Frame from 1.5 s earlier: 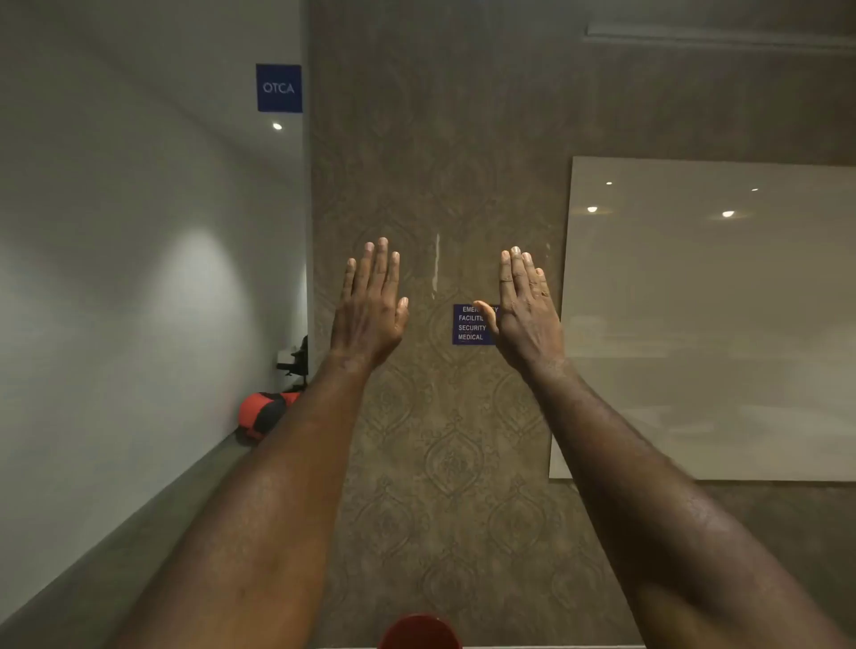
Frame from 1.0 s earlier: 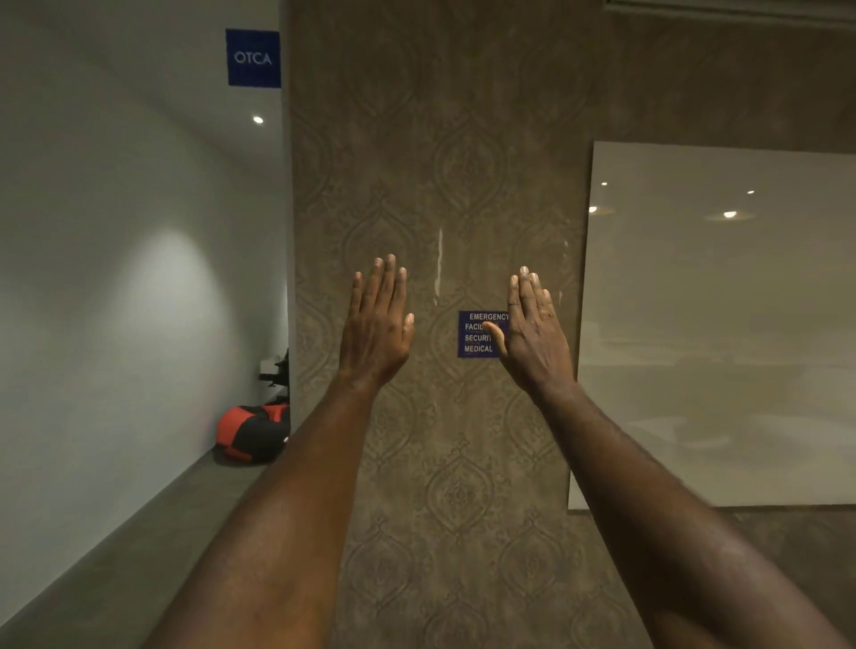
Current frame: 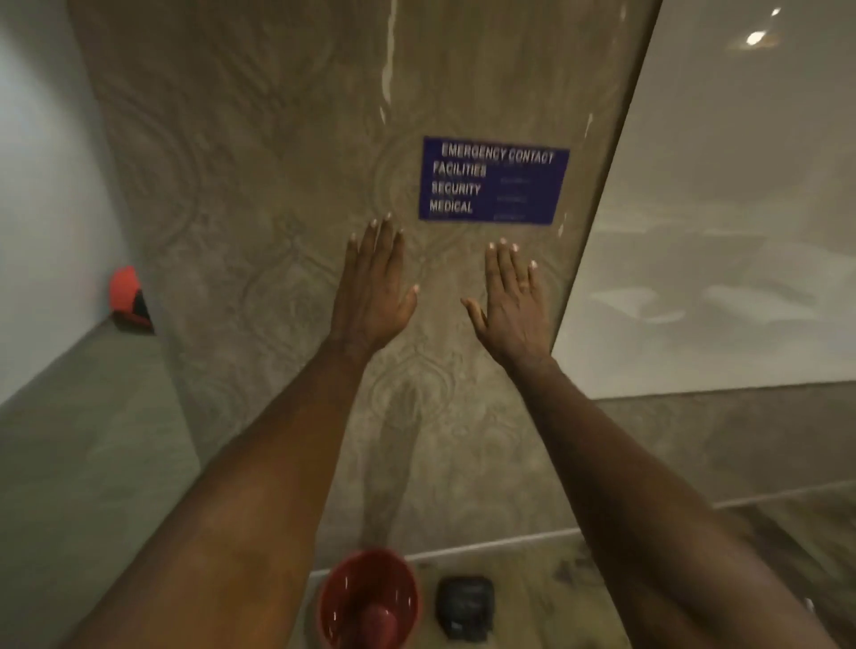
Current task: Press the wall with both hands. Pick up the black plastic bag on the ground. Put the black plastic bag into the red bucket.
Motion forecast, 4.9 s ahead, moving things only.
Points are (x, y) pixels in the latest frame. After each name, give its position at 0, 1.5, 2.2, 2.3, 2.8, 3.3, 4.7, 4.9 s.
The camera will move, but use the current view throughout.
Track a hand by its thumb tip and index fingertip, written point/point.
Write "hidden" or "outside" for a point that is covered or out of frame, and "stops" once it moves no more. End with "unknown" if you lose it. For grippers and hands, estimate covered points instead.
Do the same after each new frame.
black plastic bag: (464, 606) (464, 606) (464, 602) (464, 603) (473, 596) (468, 540) (365, 546) (361, 547)
left hand: (415, 287)/(397, 232) (462, 592)/(453, 567) (458, 606)/(451, 580) (458, 606)/(451, 580) (477, 579)/(479, 567) (475, 534)/(463, 536) (367, 538)/(361, 549) (352, 536)/(346, 546)
right hand: (465, 297)/(496, 248) (470, 615)/(475, 597) (478, 629)/(472, 614) (478, 624)/(474, 610) (489, 571)/(482, 568) (486, 532)/(486, 528) (378, 541)/(379, 544) (392, 528)/(392, 537)

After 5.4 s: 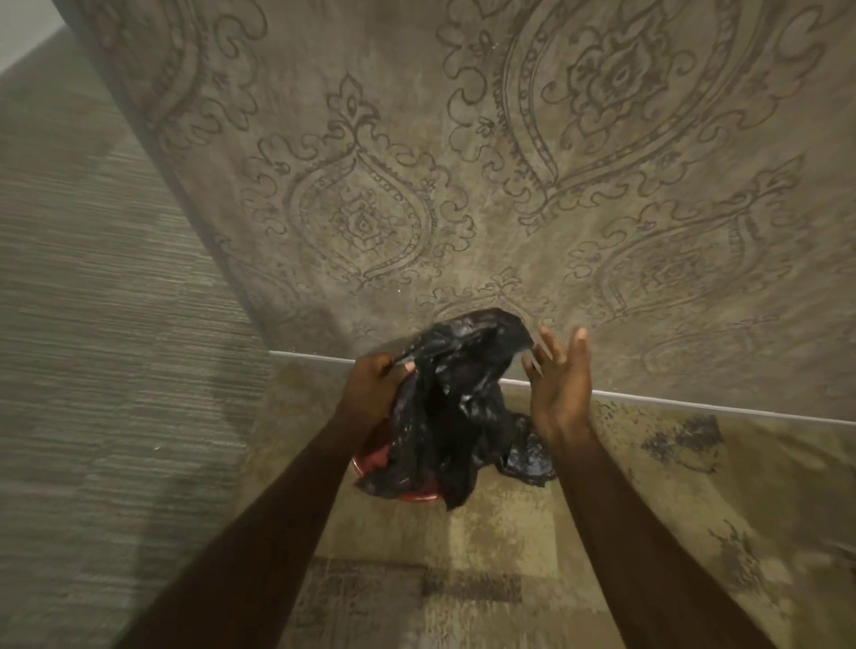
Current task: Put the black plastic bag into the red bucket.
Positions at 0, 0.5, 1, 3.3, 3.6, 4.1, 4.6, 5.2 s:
black plastic bag: (448, 401) (426, 433) (455, 476) (415, 399) (402, 457) (406, 437) (426, 434) (417, 416)
left hand: (409, 365)/(414, 381) (322, 329)/(335, 355) (429, 447)/(418, 431) (375, 392)/(384, 384) (355, 386)/(358, 385) (373, 361)/(362, 365) (369, 373)/(371, 381) (377, 371)/(365, 375)
right hand: (571, 331)/(559, 327) (514, 372)/(500, 373) (517, 395)/(502, 405) (446, 429)/(445, 424) (491, 404)/(473, 406) (492, 362)/(488, 372) (474, 366)/(475, 369) (461, 372)/(461, 375)

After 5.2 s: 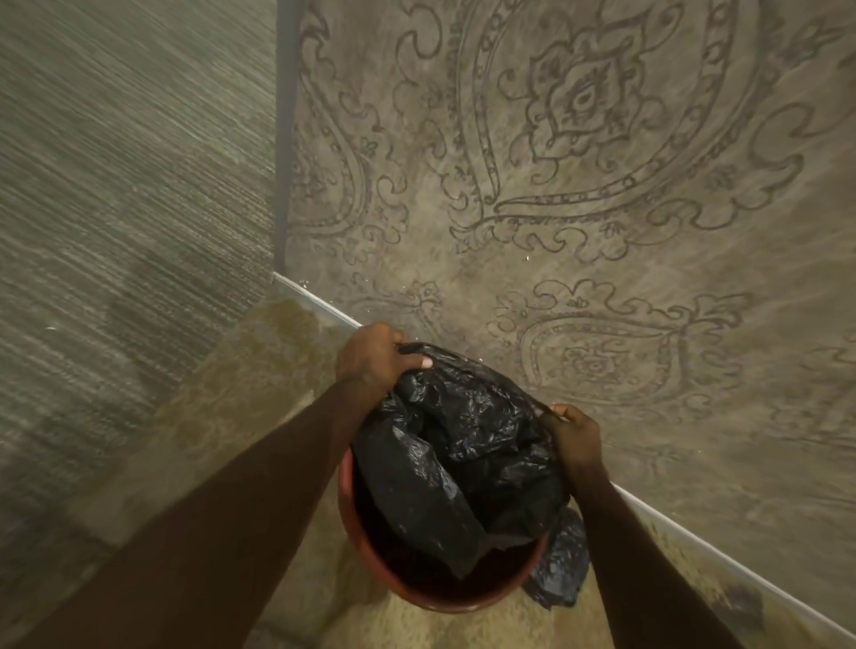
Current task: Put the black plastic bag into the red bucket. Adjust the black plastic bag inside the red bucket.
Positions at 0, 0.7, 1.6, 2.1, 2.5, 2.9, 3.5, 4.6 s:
black plastic bag: (457, 452) (463, 453) (450, 462) (455, 471) (454, 475) (457, 480) (445, 480) (445, 477)
left hand: (432, 361)/(407, 358) (418, 353)/(398, 353) (355, 401)/(343, 418) (363, 487)/(389, 455) (360, 547)/(395, 527) (361, 556)/(403, 556) (334, 599)/(377, 582) (334, 605)/(378, 584)
right hand: (537, 415)/(539, 420) (522, 399)/(516, 414) (551, 509)/(558, 491) (549, 543)/(553, 521) (550, 523)/(528, 547) (529, 543)/(519, 551) (530, 588)/(525, 584) (545, 525)/(528, 526)

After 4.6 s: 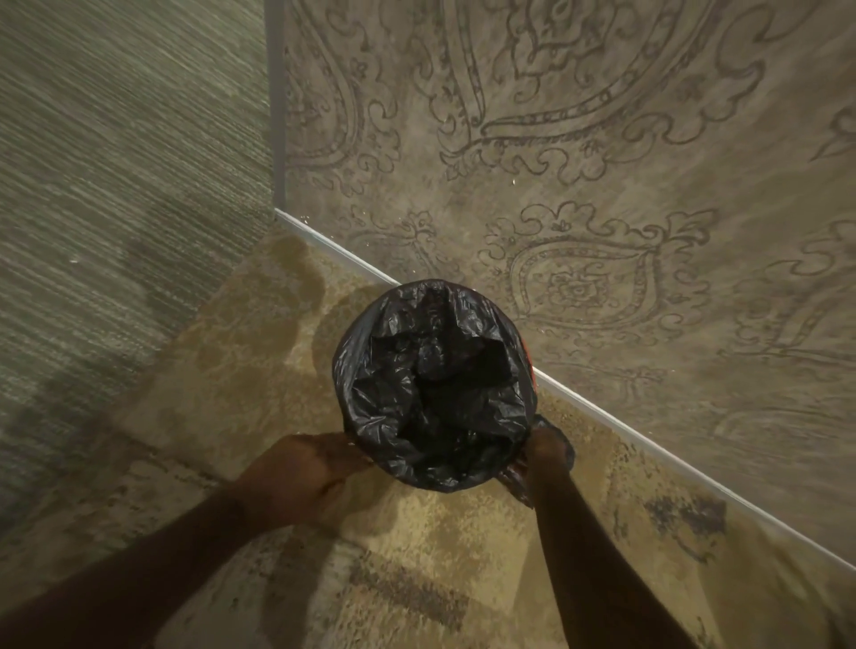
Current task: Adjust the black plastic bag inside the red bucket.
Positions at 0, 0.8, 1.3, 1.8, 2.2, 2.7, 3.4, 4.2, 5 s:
black plastic bag: (436, 385) (446, 383) (437, 389) (437, 387) (446, 396) (457, 489) (463, 505) (430, 511) (451, 386)
red plastic bucket: (437, 387) (437, 387) (437, 387) (437, 387) (446, 398) (461, 494) (469, 517) (428, 512) (450, 389)
left hand: (342, 477)/(378, 464) (350, 328)/(348, 343) (343, 331)/(358, 355) (332, 333)/(330, 362) (366, 379)/(366, 376) (366, 403)/(375, 402) (343, 404)/(356, 412) (329, 414)/(345, 427) (367, 366)/(364, 370)
right hand: (525, 429)/(511, 431) (543, 359)/(540, 365) (517, 374)/(501, 378) (560, 385)/(552, 381) (515, 386)/(502, 368) (456, 414)/(453, 415) (398, 477)/(415, 456) (539, 462)/(577, 404) (531, 431)/(538, 410)

